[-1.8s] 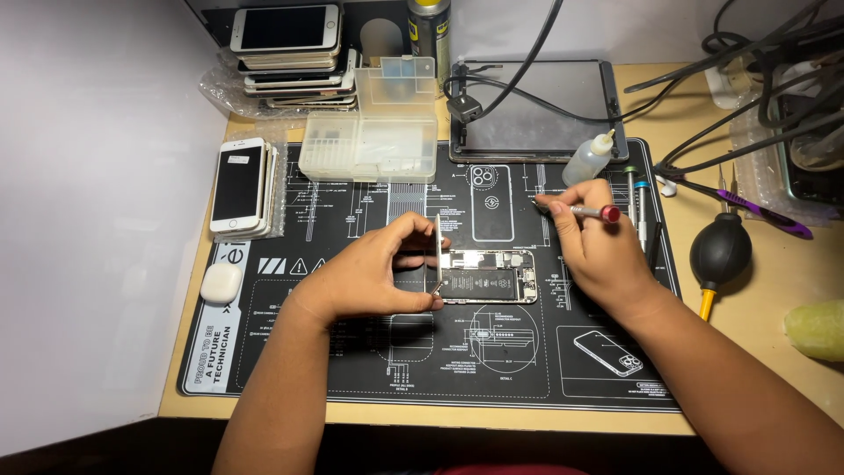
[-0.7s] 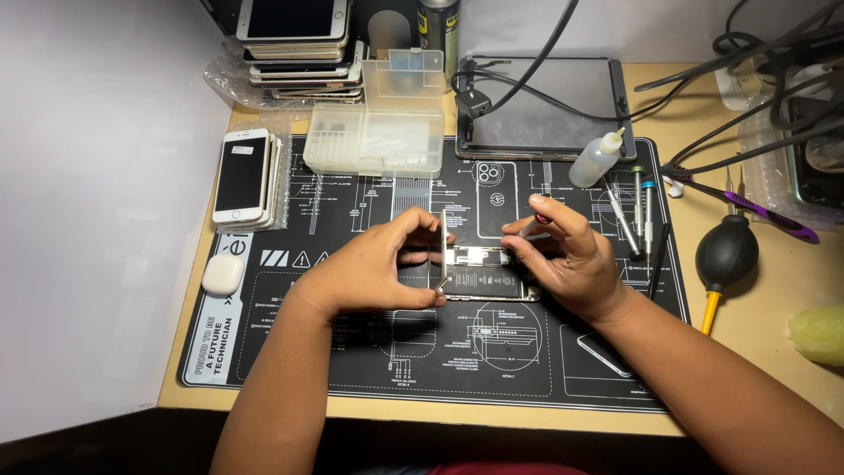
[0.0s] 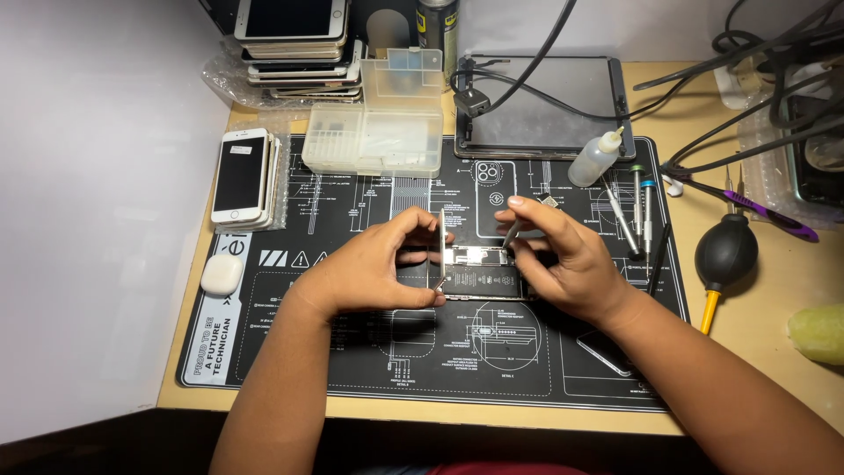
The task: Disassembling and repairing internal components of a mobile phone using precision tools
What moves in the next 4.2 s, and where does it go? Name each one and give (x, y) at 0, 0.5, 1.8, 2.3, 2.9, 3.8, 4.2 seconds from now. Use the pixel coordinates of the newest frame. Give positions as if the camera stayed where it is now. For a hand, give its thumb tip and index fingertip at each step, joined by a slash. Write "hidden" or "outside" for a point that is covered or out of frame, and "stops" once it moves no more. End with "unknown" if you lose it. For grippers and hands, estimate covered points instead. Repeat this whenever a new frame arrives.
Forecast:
red-capped precision screwdriver: (512, 231) (514, 233) (580, 200) (566, 218) (582, 209) (539, 245) (519, 251)
right hand: (512, 240)/(509, 199) (515, 241)/(517, 196) (557, 198)/(565, 194) (542, 207)/(545, 205) (550, 198)/(549, 198) (534, 254)/(525, 247) (512, 263)/(513, 255)

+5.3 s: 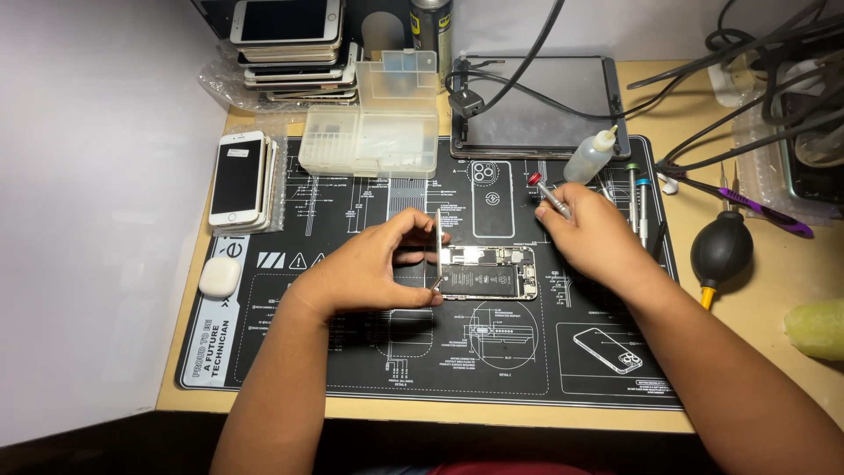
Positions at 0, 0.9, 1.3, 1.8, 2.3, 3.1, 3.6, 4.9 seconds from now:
red-capped precision screwdriver: (551, 198) (516, 246) (500, 270) (505, 242) (530, 229) (496, 231) (459, 234) (453, 249)
opened phone with hinged screen: (480, 270) (478, 270) (474, 272) (477, 270) (478, 269) (469, 271) (454, 273) (452, 275)
right hand: (544, 211)/(545, 210) (514, 267)/(508, 260) (513, 278)/(512, 271) (510, 258)/(507, 259) (511, 248)/(510, 249) (488, 255)/(490, 190) (450, 250)/(462, 202) (444, 266)/(449, 231)

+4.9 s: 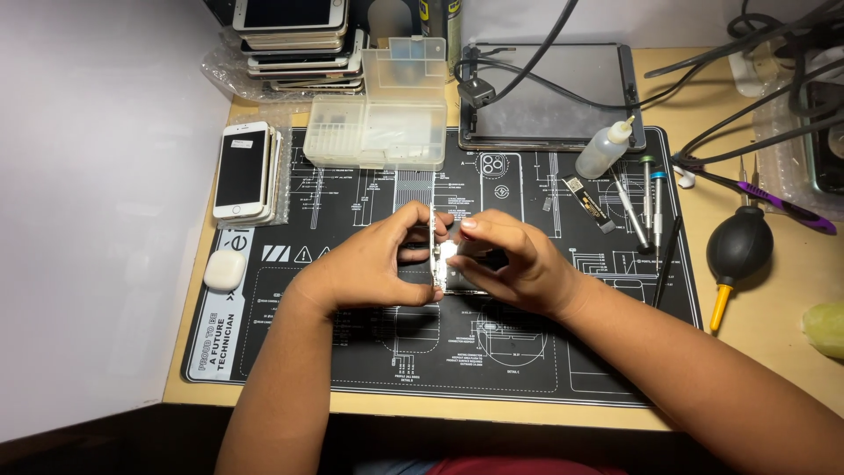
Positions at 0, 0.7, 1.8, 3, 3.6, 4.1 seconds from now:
red-capped precision screwdriver: (463, 243) (467, 235) (543, 169) (509, 229) (540, 219) (468, 221)
opened phone with hinged screen: (462, 269) (462, 267) (484, 266) (481, 266) (480, 266) (462, 268)
right hand: (454, 261)/(459, 224) (459, 247)/(465, 209) (526, 185)/(542, 145) (491, 216)/(490, 211) (505, 201)/(511, 202) (458, 238)/(472, 193)

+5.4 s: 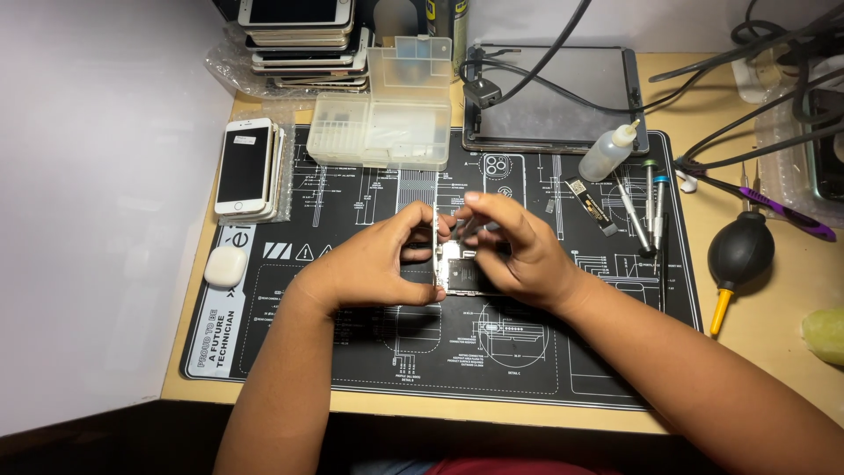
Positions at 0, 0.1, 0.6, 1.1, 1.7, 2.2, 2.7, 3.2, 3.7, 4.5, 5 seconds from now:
red-capped precision screwdriver: (464, 227) (464, 229) (474, 219) (506, 195) (482, 211) (503, 196) (556, 174) (542, 192) (531, 200) (508, 237) (472, 224)
opened phone with hinged screen: (464, 268) (463, 269) (465, 267) (477, 266) (476, 267) (479, 267) (486, 267) (486, 267) (485, 268) (471, 267) (462, 269)
right hand: (474, 231)/(467, 193) (459, 245)/(464, 196) (474, 233)/(482, 187) (494, 219)/(532, 153) (478, 230)/(497, 171) (494, 217)/(543, 144) (528, 175)/(540, 172) (513, 181)/(520, 190) (511, 192)/(514, 195) (472, 234)/(474, 206) (459, 235)/(474, 190)

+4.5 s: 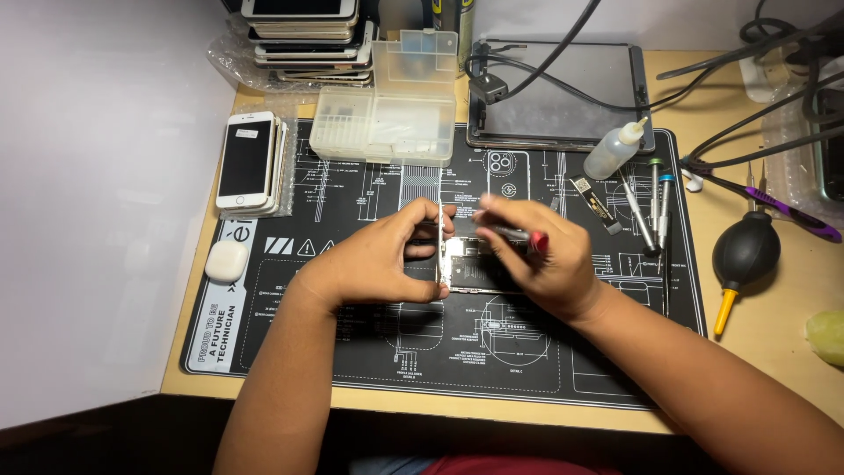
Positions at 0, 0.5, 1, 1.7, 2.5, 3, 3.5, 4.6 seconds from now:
red-capped precision screwdriver: (513, 235) (476, 221) (475, 222) (468, 227) (468, 225) (464, 229) (470, 225) (546, 164)
right hand: (476, 231)/(479, 203) (463, 232)/(480, 187) (460, 234)/(476, 189) (460, 238)/(472, 198) (461, 236)/(464, 202) (457, 242)/(457, 212) (465, 237)/(471, 198) (530, 174)/(532, 154)

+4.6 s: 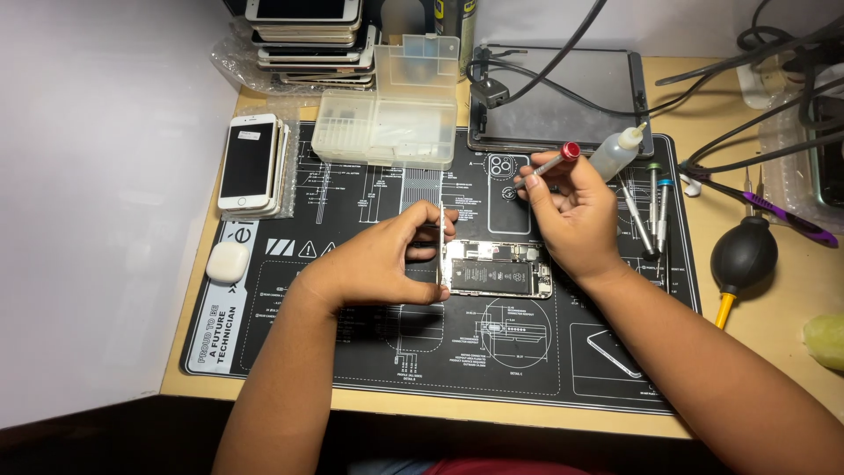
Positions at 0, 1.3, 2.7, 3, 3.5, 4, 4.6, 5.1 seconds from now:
red-capped precision screwdriver: (546, 168) (535, 207) (472, 221) (471, 221) (463, 224) (468, 223) stops
opened phone with hinged screen: (491, 268) (487, 268) (466, 268) (465, 269) (462, 269) (464, 268) stops
right hand: (530, 177)/(533, 158) (514, 199)/(507, 193) (455, 234)/(473, 193) (456, 234)/(474, 192) (449, 239)/(461, 200) (458, 234)/(468, 198) (466, 230)/(475, 193) (465, 233)/(479, 186)

